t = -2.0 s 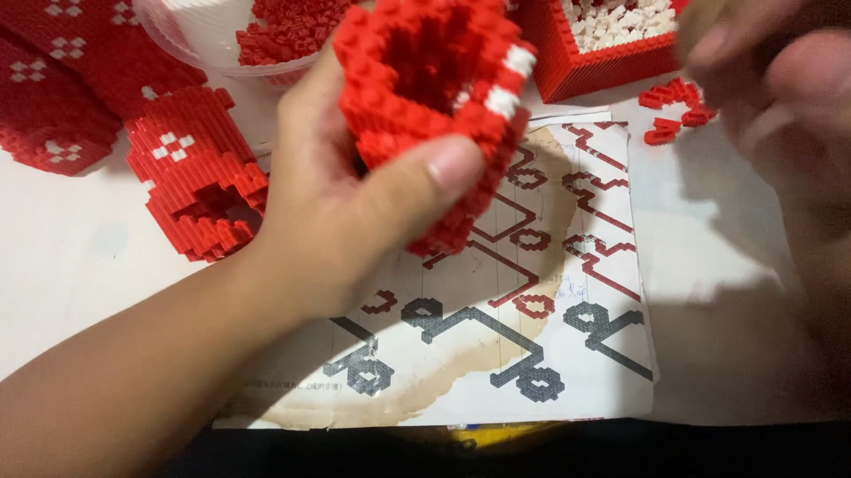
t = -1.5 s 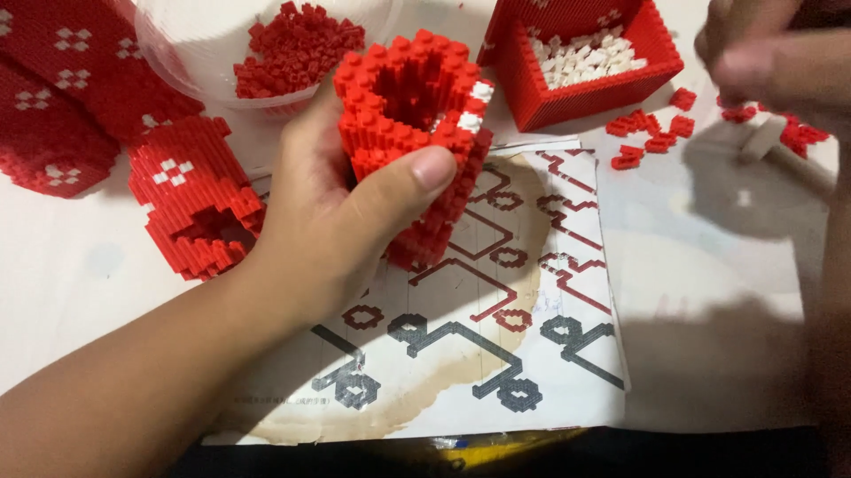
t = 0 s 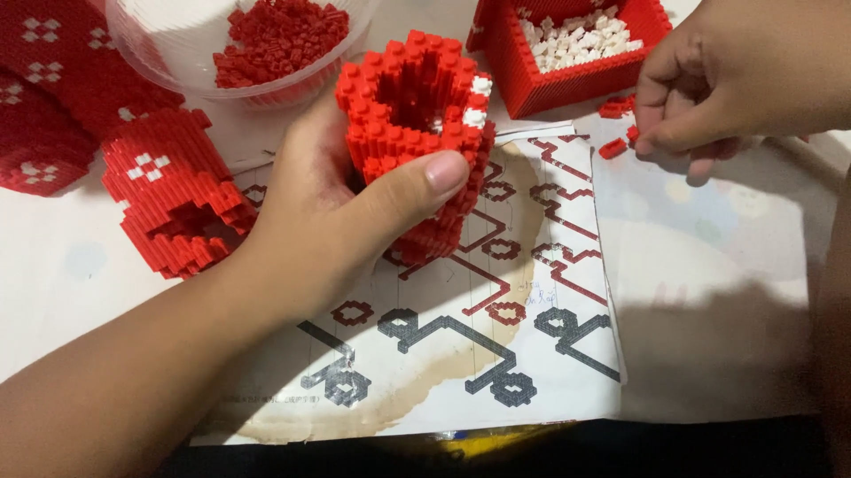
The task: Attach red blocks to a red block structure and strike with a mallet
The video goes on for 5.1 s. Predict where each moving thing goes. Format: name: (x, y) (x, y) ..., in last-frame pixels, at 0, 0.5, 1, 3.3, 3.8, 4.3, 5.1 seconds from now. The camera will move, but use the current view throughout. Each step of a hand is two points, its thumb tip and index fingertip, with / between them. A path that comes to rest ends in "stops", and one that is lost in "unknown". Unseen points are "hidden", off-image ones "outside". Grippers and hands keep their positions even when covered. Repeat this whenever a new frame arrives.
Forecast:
hollow red block structure with white accents: (416, 133) (420, 135) (423, 137) (482, 179) (482, 177) (445, 158) (444, 166)
left hand: (452, 162)/(448, 111) (459, 169)/(451, 111) (462, 173)/(457, 107) (508, 252)/(507, 157) (509, 252)/(507, 153) (479, 223)/(474, 121) (486, 238)/(477, 128)
right hand: (645, 149)/(662, 156) (640, 158)/(628, 144) (645, 151)/(636, 141) unknown

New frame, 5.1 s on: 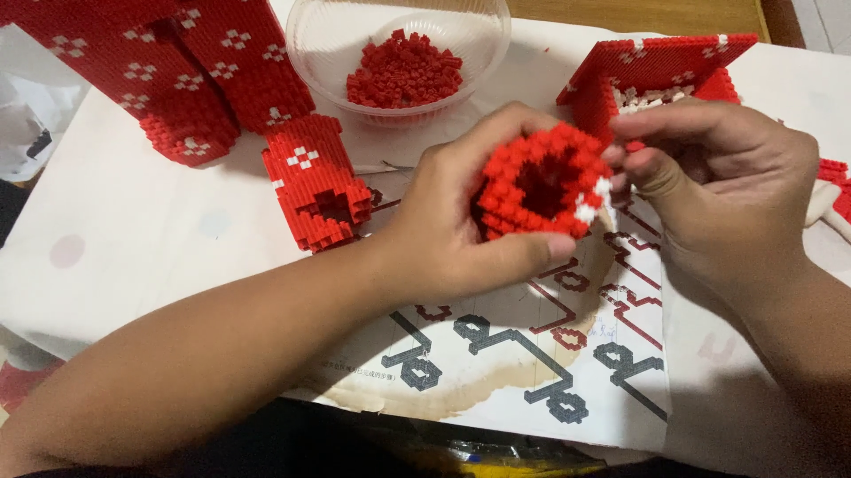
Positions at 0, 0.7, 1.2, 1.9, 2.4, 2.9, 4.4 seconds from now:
hollow red block structure with white accents: (545, 186) (546, 261) (549, 274) (543, 258) (549, 265) (520, 256) (552, 162)
small red block: (634, 146) (583, 175) (569, 185) hidden hidden (617, 186) (640, 171)
left hand: (574, 252)/(579, 159) (527, 187)/(551, 181) (559, 177)/(544, 207) (525, 185)/(538, 194) (561, 184)/(535, 201) (512, 111)/(548, 179) (586, 226)/(565, 114)
right hand: (618, 151)/(627, 124) (584, 190)/(592, 159) (565, 195)/(575, 165) (584, 191)/(570, 167) (556, 205)/(560, 170) (598, 192)/(624, 175) (654, 194)/(693, 179)

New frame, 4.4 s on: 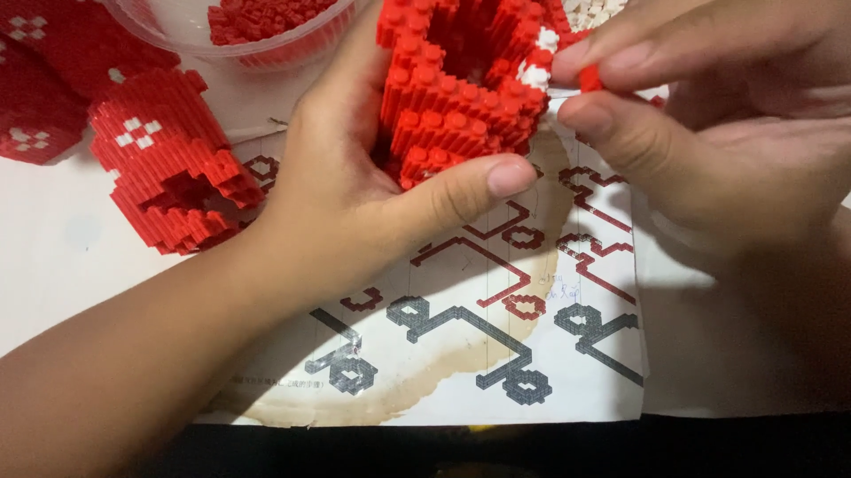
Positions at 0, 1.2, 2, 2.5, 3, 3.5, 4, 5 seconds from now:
hollow red block structure with white accents: (461, 82) (511, 119) (508, 107) (513, 108) (514, 109) (523, 114) (523, 125) (526, 108)
small red block: (590, 78) (552, 169) (539, 162) (545, 162) (547, 164) (570, 160) (549, 174) (534, 165)
left hand: (518, 167)/(472, 7) (540, 223)/(521, 44) (539, 214)/(519, 24) (543, 213)/(522, 23) (548, 212)/(524, 29) (542, 209)/(536, 38) (544, 218)/(536, 40) (517, 192)/(544, 41)
right hand: (610, 108)/(659, 79) (534, 194)/(571, 181) (551, 177)/(565, 166) (550, 188)/(577, 168) (564, 165)/(580, 167) (588, 154)/(599, 161) (567, 208)/(569, 182) (552, 204)/(561, 168)

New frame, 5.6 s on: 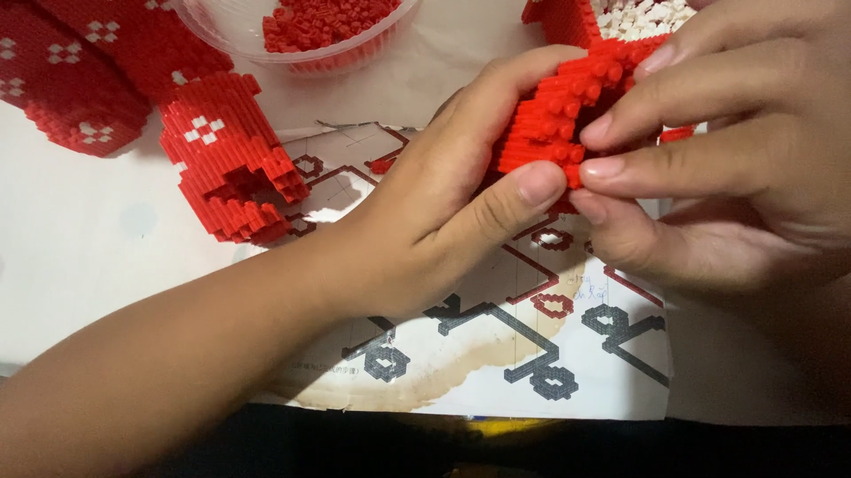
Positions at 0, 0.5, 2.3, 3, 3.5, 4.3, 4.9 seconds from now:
hollow red block structure with white accents: (565, 117) (569, 125) (501, 175) (539, 191) (531, 189) (545, 181) (547, 185)
small red block: (574, 174) (571, 179) (748, 134) (614, 235) (545, 240) (560, 234) (558, 237)
left hand: (550, 171)/(581, 59) (545, 175)/(585, 62) (452, 167)/(491, 49) (530, 249)/(537, 128) (523, 246)/(537, 125) (529, 238)/(544, 119) (525, 242)/(544, 126)
right hand: (579, 193)/(595, 174) (600, 217)/(601, 168) (718, 191)/(706, 172) (605, 249)/(639, 247) (560, 231)/(565, 249) (571, 230)/(581, 254) (572, 247)/(572, 249)

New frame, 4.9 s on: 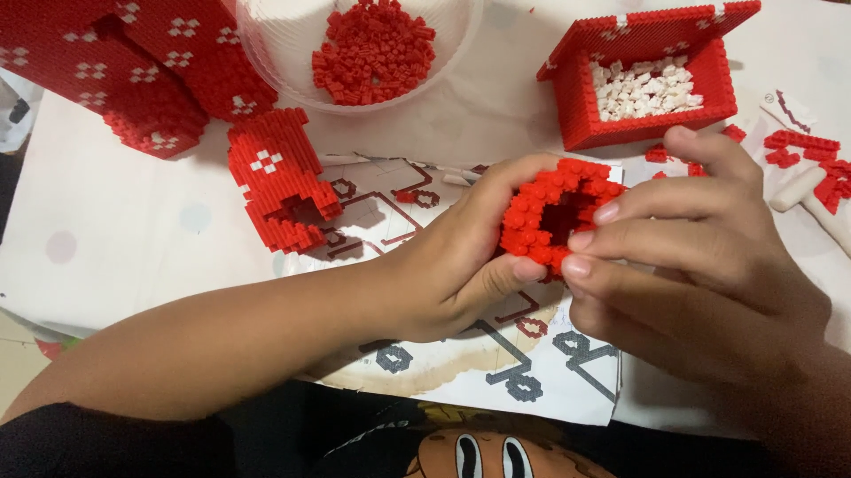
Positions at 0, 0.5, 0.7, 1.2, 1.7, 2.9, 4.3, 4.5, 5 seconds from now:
hollow red block structure with white accents: (556, 216) (557, 210) (555, 207) (549, 211) (551, 215) (538, 232) (599, 174) (601, 181) (588, 193)
small red block: (560, 258) (554, 247) (557, 240) (563, 247) (560, 252) hidden hidden hidden hidden
left hand: (532, 266)/(560, 161) (536, 258)/(563, 155) (542, 250)/(564, 152) (571, 300)/(564, 150) (567, 282)/(555, 152) (577, 242)/(569, 194) (537, 207)/(540, 86) (560, 253)/(550, 119) (567, 279)/(545, 129)
right hand: (571, 266)/(571, 271) (575, 261)/(574, 254) (582, 238)/(582, 244) (576, 268)/(587, 251) (581, 281)/(581, 254) (591, 198)/(569, 184) (623, 184)/(639, 109) (626, 189)/(635, 122) (621, 199)/(604, 137)

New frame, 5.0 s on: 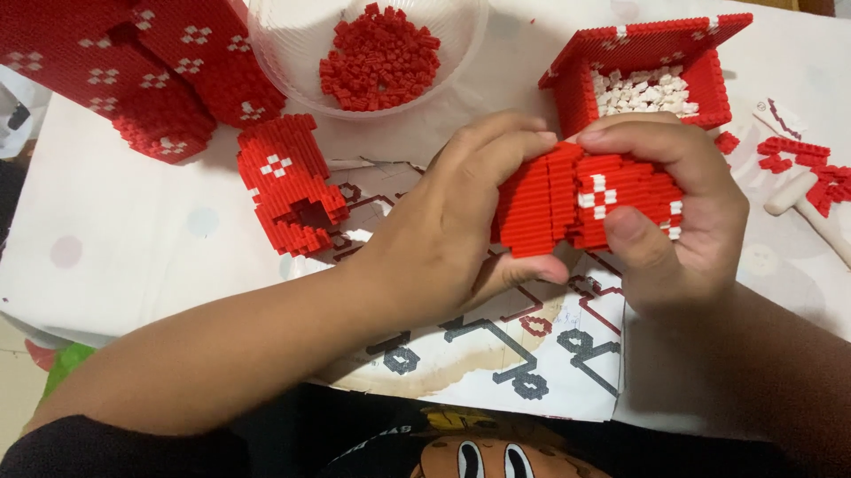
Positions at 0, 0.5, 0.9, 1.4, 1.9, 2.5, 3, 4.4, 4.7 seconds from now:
hollow red block structure with white accents: (582, 199) (582, 203) (580, 208) (584, 230) (546, 207) (540, 217) (490, 163) (480, 169) (478, 171)
left hand: (563, 282)/(541, 138) (566, 271)/(541, 143) (566, 266)/(539, 148) (555, 250)/(571, 158) (565, 298)/(558, 170) (548, 293)/(560, 186) (555, 256)/(542, 157) (451, 174)/(452, 188) (465, 178)/(485, 133)
right hand: (613, 205)/(596, 146) (596, 206)/(587, 152) (586, 213)/(583, 154) (573, 283)/(664, 134) (573, 257)/(597, 180) (548, 278)/(529, 237) (628, 229)/(600, 123) (534, 234)/(554, 132) (533, 229)/(551, 137)

